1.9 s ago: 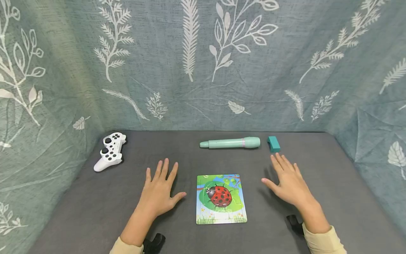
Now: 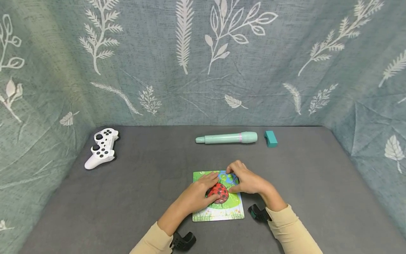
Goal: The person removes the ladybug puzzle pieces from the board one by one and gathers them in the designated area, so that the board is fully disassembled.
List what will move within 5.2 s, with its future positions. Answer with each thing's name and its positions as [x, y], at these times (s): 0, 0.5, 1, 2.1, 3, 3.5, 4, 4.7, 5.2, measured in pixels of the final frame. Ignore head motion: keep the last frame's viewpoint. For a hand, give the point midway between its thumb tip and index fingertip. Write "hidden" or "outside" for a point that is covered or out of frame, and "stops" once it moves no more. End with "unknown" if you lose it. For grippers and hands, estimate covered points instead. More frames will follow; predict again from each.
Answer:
blue and green corner puzzle piece: [228, 179] [228, 179] [228, 178] [286, 165] [299, 164] stops
right hand: [219, 181] [220, 178] [220, 177] [276, 163] [288, 162] [283, 157] [241, 166] [212, 178] [210, 179]

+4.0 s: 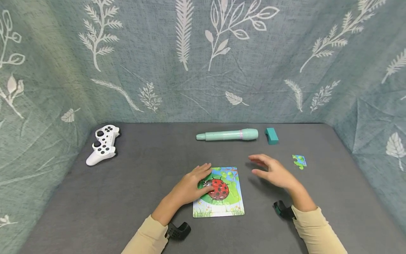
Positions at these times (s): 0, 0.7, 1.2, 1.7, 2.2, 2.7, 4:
blue, green and red edge puzzle piece: [216, 177] [216, 177] [217, 176] [216, 176] [217, 176] [222, 171] [279, 157]
right hand: [241, 163] [212, 174] [210, 175] [210, 175] [210, 174] [217, 169] [271, 156]

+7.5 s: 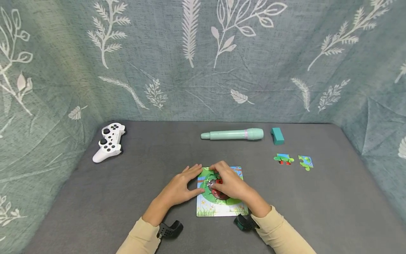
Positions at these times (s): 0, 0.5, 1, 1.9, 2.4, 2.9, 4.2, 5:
green corner puzzle piece with antennae: [209, 177] [208, 174] [226, 166] [259, 156] stops
red and lime green puzzle piece: [232, 188] [232, 188] [232, 188] [232, 188] [232, 188] [232, 188] [232, 188] [242, 181]
right hand: [201, 176] [202, 172] [219, 164] [253, 153] [250, 154] [234, 178] [228, 186] [237, 179]

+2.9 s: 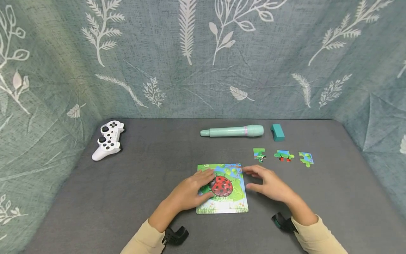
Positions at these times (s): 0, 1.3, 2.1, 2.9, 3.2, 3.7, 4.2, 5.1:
red and lime green puzzle piece: [232, 186] [233, 186] [243, 179] [305, 170] [309, 174] stops
left hand: [207, 183] [215, 191] [215, 192] [215, 191] [215, 191] [215, 192] [214, 192] [209, 188]
right hand: [235, 176] [228, 184] [237, 176] [297, 169] [302, 172] [301, 173] [301, 168] [224, 173]

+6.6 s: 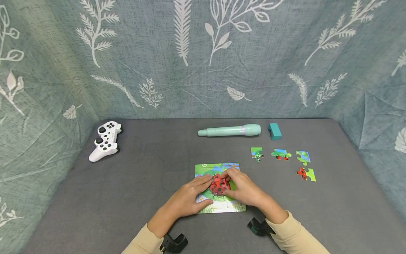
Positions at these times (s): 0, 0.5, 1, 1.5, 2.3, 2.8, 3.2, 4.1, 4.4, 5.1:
red black-spotted puzzle piece: [219, 185] [222, 181] [253, 172] [281, 171] [285, 171] stops
right hand: [213, 183] [218, 179] [246, 171] [273, 169] [277, 170] [262, 169] [234, 175] [201, 185] stops

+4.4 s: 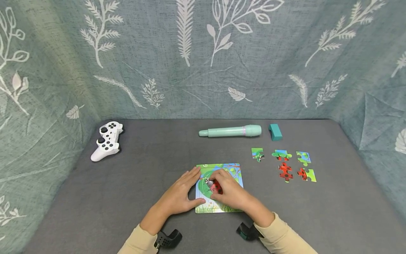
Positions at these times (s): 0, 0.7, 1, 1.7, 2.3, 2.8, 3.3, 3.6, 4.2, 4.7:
green puzzle piece with ladybug head: [208, 186] [209, 185] [211, 183] [256, 170] [263, 170] stops
right hand: [202, 186] [201, 184] [206, 180] [248, 169] [255, 169] [244, 175] [230, 196] stops

